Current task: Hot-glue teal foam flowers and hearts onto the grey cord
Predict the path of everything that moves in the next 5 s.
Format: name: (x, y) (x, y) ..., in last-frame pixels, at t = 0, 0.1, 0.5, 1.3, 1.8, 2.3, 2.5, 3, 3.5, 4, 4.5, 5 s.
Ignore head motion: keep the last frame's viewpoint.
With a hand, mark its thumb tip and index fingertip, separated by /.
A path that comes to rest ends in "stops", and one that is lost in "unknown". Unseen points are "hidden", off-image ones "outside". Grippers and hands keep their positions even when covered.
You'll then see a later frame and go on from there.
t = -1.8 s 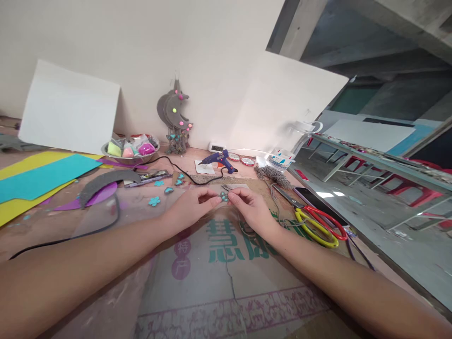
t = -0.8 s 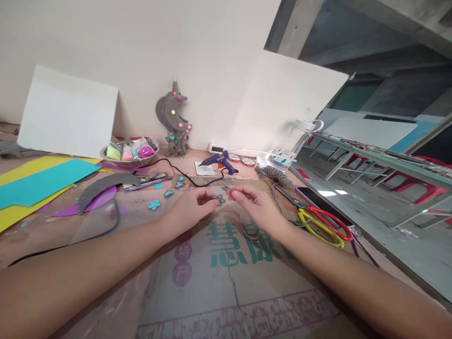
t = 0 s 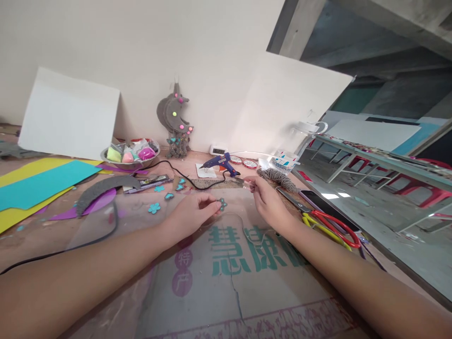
pink thread snips: (249, 186) (247, 185) (232, 198) (229, 199) (229, 199) (231, 195) (229, 196) stops
teal foam flower with grey cord trim: (222, 203) (222, 204) (221, 203) (221, 205) (221, 205) (202, 196) (194, 193) (175, 184) (183, 195) stops
teal foam flower: (160, 188) (160, 188) (160, 188) (160, 188) (160, 188) (160, 188) (160, 188) (160, 188) (160, 188) (157, 184) (163, 185) (177, 188)
left hand: (221, 205)/(219, 214) (221, 204)/(218, 214) (219, 204)/(216, 213) (219, 205)/(214, 215) (221, 205)/(216, 215) (225, 211)/(224, 220) (252, 247)/(246, 254) (166, 179)/(164, 185) (159, 179)/(167, 182) (158, 187)/(164, 188) (160, 186)/(165, 185) (184, 185)/(179, 185)
right hand: (255, 189)/(243, 180) (253, 188)/(242, 179) (238, 203)/(230, 195) (235, 205)/(227, 195) (236, 204)/(227, 196) (237, 198)/(230, 186) (235, 199)/(228, 193) (234, 199)/(228, 196) (234, 200)/(227, 196) (233, 200)/(227, 196) (233, 200)/(226, 196) (228, 213)/(226, 207)

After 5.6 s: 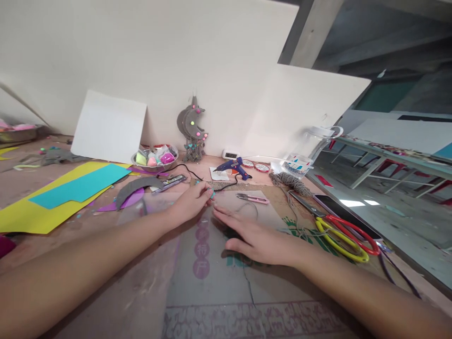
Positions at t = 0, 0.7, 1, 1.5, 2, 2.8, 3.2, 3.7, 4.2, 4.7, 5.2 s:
blue hot glue gun: (233, 167) (233, 167) (233, 167) (233, 167) (233, 167) (233, 167) (232, 166) (236, 166) (256, 166) (261, 202) (255, 211)
teal foam flower: (213, 193) (214, 198) (214, 199) (219, 195) (226, 209) (225, 206) (226, 209) (229, 209) (231, 209) (221, 200) (221, 199)
left hand: (214, 189)/(212, 196) (215, 195)/(213, 200) (216, 195)/(213, 200) (220, 194)/(217, 200) (224, 206)/(222, 216) (224, 202)/(222, 213) (224, 205)/(223, 210) (225, 214)/(226, 217) (225, 208)/(223, 213) (219, 198)/(213, 205) (219, 197)/(213, 204)
right hand: (228, 243)/(215, 212) (244, 275)/(257, 296) (254, 337)/outside (250, 220)/(249, 236) (254, 198)/(250, 198) (255, 179)/(252, 170) (234, 172)/(235, 168) (237, 173)/(241, 169) (251, 174)/(250, 180) (254, 210)/(254, 211) (246, 218)/(252, 219)

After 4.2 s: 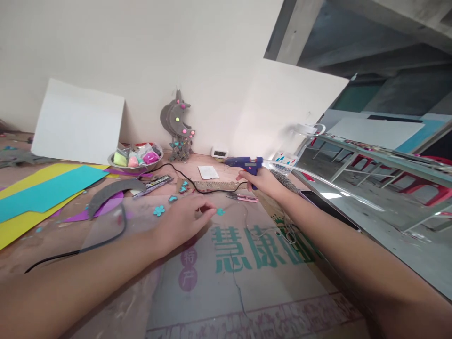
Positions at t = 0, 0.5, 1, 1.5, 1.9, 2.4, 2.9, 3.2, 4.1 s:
blue hot glue gun: (244, 165) (250, 202) (244, 212) stops
teal foam flower: (220, 211) (209, 201) stops
left hand: (213, 210)/(211, 214) (207, 199)/(201, 207) stops
right hand: (240, 172)/(239, 179) (243, 210)/(243, 211) (235, 219)/(241, 219) (235, 220)/(237, 214) (234, 220)/(237, 214) (233, 220)/(239, 217) stops

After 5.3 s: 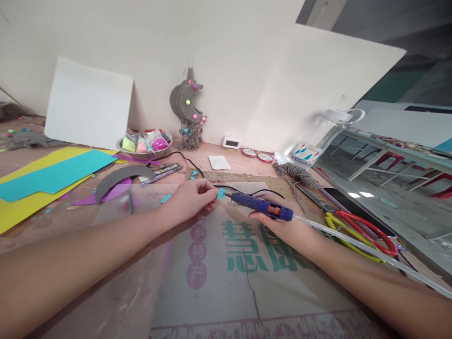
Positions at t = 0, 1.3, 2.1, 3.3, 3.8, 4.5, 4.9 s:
blue hot glue gun: (262, 206) (237, 156) stops
teal foam flower: (221, 194) (223, 193) (224, 194) (225, 196) (224, 195) (228, 197) (229, 199)
short grey cord piece: hidden (251, 204) (251, 204) (228, 203) (228, 203) (231, 203) (234, 203)
right hand: (249, 212)/(256, 209) (236, 161)/(241, 161) (252, 171)/(252, 167) (234, 204)/(231, 205) (234, 204)/(228, 206) (235, 200)/(231, 189) (235, 198)/(233, 207)

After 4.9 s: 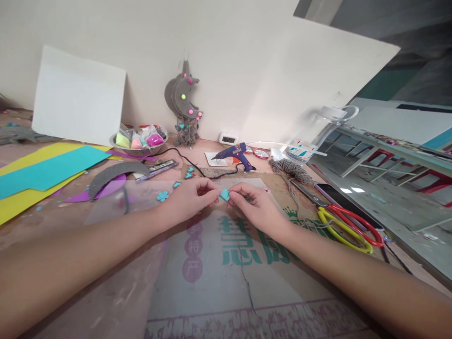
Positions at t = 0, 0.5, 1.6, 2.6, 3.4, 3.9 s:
right hand: (230, 194)/(229, 202) (233, 191)/(231, 202) (234, 195)/(229, 196) (235, 198)/(222, 185) (233, 203)/(220, 184) (237, 196)/(235, 183)

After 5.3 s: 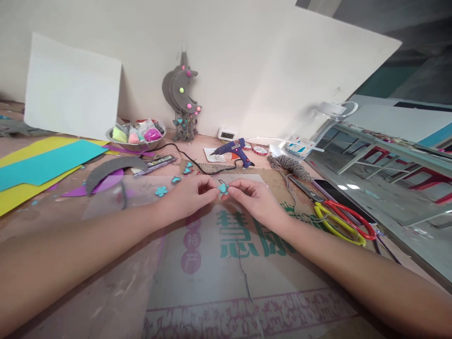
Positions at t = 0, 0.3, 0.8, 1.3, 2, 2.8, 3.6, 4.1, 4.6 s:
left hand: (218, 192)/(217, 198) (218, 192)/(215, 199) (219, 191)/(219, 197) (218, 193)/(216, 199) (221, 194)/(218, 201) (216, 198)/(216, 203) (212, 191)/(217, 191) (212, 192)/(224, 174) (219, 193)/(222, 196)

